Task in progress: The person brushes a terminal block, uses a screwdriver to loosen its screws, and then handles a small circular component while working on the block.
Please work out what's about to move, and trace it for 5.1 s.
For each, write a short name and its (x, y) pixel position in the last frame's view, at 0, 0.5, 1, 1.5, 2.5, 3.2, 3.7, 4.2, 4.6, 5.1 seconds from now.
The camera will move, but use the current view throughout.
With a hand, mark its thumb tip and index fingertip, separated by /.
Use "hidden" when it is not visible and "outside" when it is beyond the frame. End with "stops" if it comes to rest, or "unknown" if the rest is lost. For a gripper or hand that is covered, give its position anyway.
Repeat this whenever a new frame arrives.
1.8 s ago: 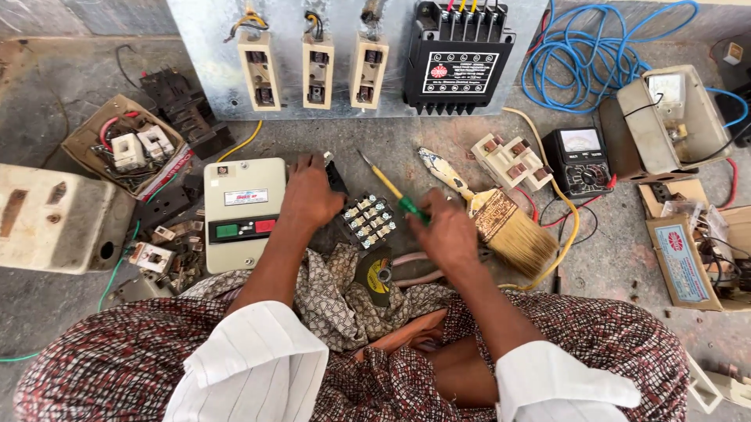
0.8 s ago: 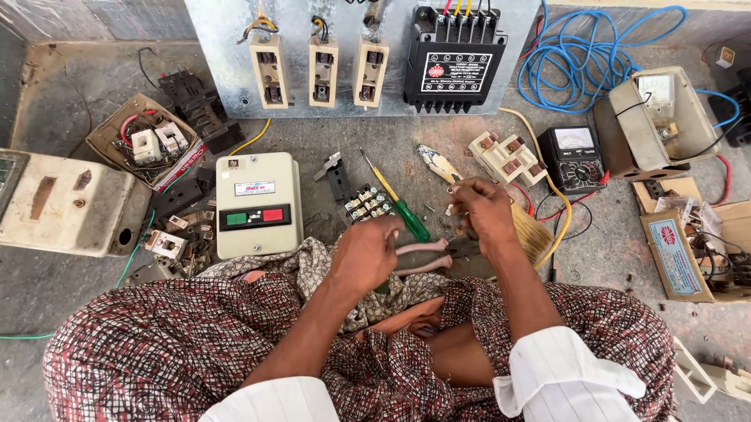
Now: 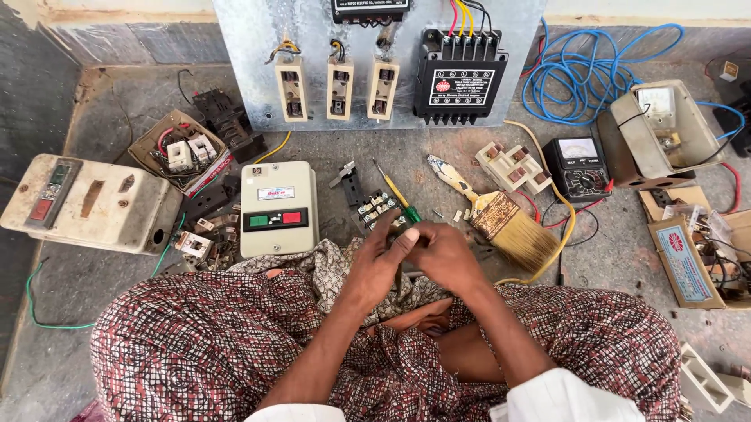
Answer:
abrasive disc with yellow label: (399, 256) (377, 242) (364, 233) (361, 235) (364, 237) (361, 238) (369, 243) (376, 238) (368, 238) (390, 258)
small metal contact strip: hidden hidden hidden (391, 223) hidden hidden hidden hidden (380, 245) (398, 233)
left hand: (411, 231)/(398, 213) (334, 205)/(379, 206) (326, 201)/(372, 195) (312, 204)/(368, 197) (317, 204)/(369, 199) (322, 213)/(372, 208) (330, 219)/(377, 214) (337, 215)/(371, 213) (340, 207)/(364, 195) (391, 231)/(393, 224)
right hand: (407, 249)/(411, 246) (396, 218)/(388, 200) (378, 236)/(378, 218) (396, 226)/(390, 212) (373, 244)/(365, 238) (379, 231)/(372, 227) (386, 235)/(377, 230) (384, 239)/(373, 233) (385, 245)/(383, 234) (406, 231)/(400, 224)

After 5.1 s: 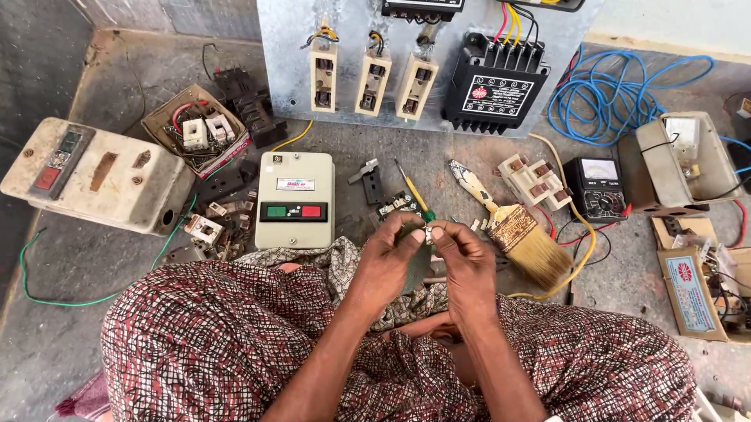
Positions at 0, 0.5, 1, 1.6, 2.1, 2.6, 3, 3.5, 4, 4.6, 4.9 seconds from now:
abrasive disc with yellow label: (415, 260) (418, 262) (414, 258) (424, 254) (430, 234) (420, 231) (410, 248) (410, 249) (435, 240) (426, 231) (425, 226)
small metal contact strip: (428, 236) (419, 230) (401, 219) (387, 236) (387, 240) (392, 238) (382, 239) (383, 239) (388, 235) (399, 239) (400, 234)
left hand: (422, 233)/(424, 226) (415, 231)/(422, 223) (396, 218)/(400, 212) (382, 235)/(383, 236) (379, 240)/(382, 245) (381, 244)/(385, 247) (380, 236)/(384, 243) (380, 239)/(381, 248) (384, 235)/(384, 240) (394, 239)/(398, 247) (397, 232)/(405, 250)
right hand: (437, 234)/(430, 226) (427, 231)/(430, 221) (420, 259)/(415, 242) (398, 272)/(422, 243) (394, 254)/(418, 201) (390, 262)/(408, 207) (384, 271)/(396, 214) (389, 272)/(400, 213) (409, 251)/(445, 195) (400, 248)/(418, 208) (402, 246)/(428, 191)

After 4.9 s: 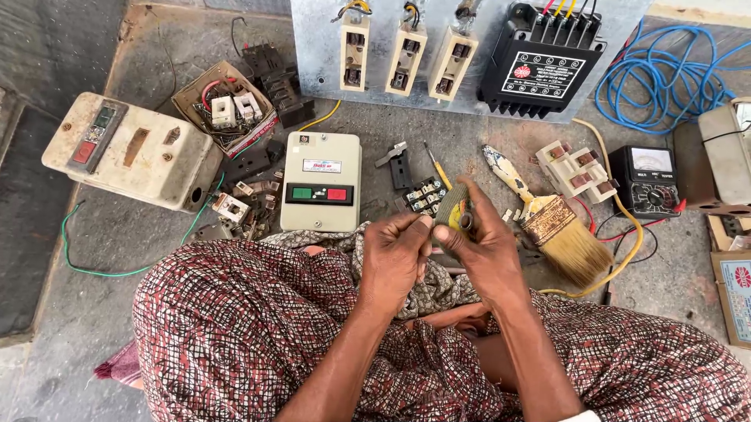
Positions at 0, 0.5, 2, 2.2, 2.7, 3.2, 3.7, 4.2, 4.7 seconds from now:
abrasive disc with yellow label: (456, 215) (462, 214) (471, 207) (482, 212) (462, 208) (454, 209) (474, 217) (465, 206) (462, 202)
right hand: (432, 234)/(462, 178) (446, 218)/(476, 174) (455, 199)/(487, 163) (468, 214)/(497, 173) (443, 217)/(469, 169) (437, 215)/(461, 171) (454, 221)/(483, 172) (442, 213)/(471, 171) (441, 208)/(472, 167)

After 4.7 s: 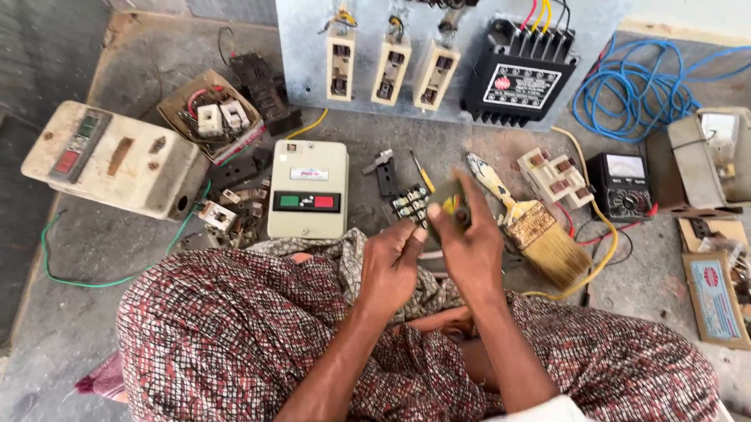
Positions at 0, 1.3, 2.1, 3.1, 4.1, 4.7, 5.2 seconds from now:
abrasive disc with yellow label: (452, 210) (457, 225) (452, 223) (459, 205) (455, 213) (470, 225) (460, 202)
small metal contact strip: (422, 231) (428, 225) (420, 214) (421, 221) (419, 218) (417, 214) (426, 218)
left hand: (416, 237)/(423, 247) (424, 226)/(425, 240) (415, 210)/(419, 214) (415, 227)/(427, 227) (410, 223)/(424, 220) (412, 218)/(424, 211) (418, 221)/(429, 220)
right hand: (431, 216)/(461, 176) (442, 229)/(440, 217) (439, 221)/(441, 208) (440, 203)/(476, 167) (439, 206)/(470, 168) (454, 219)/(485, 185) (442, 204)/(470, 167)

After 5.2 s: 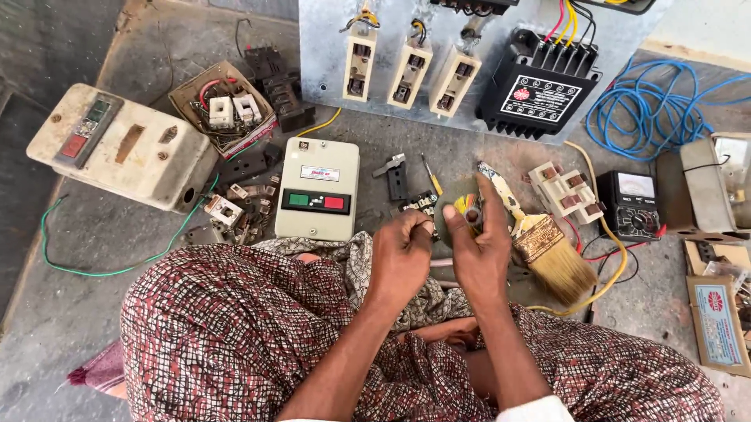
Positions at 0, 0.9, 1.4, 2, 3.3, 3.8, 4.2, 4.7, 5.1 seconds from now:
abrasive disc with yellow label: (466, 212) (466, 212) (457, 228) (465, 215) (460, 217) (477, 215) (457, 231) (455, 228) (462, 226)
right hand: (448, 213)/(477, 178) (450, 214)/(477, 181) (441, 222)/(468, 191) (448, 209)/(476, 178) (447, 216)/(470, 188) (466, 212)/(492, 182) (446, 232)/(444, 217) (441, 233)/(444, 221) (443, 228)/(451, 204)

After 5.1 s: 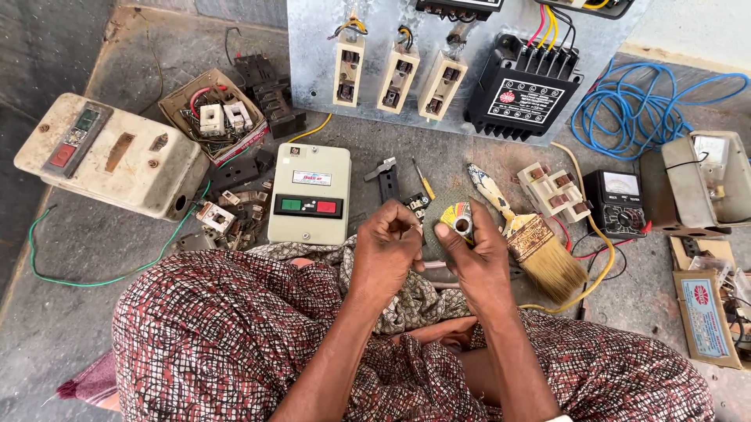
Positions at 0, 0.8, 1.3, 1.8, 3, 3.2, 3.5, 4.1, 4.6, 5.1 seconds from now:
abrasive disc with yellow label: (458, 225) (462, 229) (458, 228) (469, 229) (460, 225) (458, 232) (451, 234) (453, 237) (483, 217) (465, 234)
right hand: (439, 228)/(446, 204) (441, 233)/(472, 186) (438, 231)/(470, 186) (445, 229)/(476, 188) (439, 222)/(465, 185) (439, 226)/(465, 190) (433, 226)/(461, 192) (437, 228)/(467, 197) (470, 210)/(501, 179) (450, 231)/(472, 202)

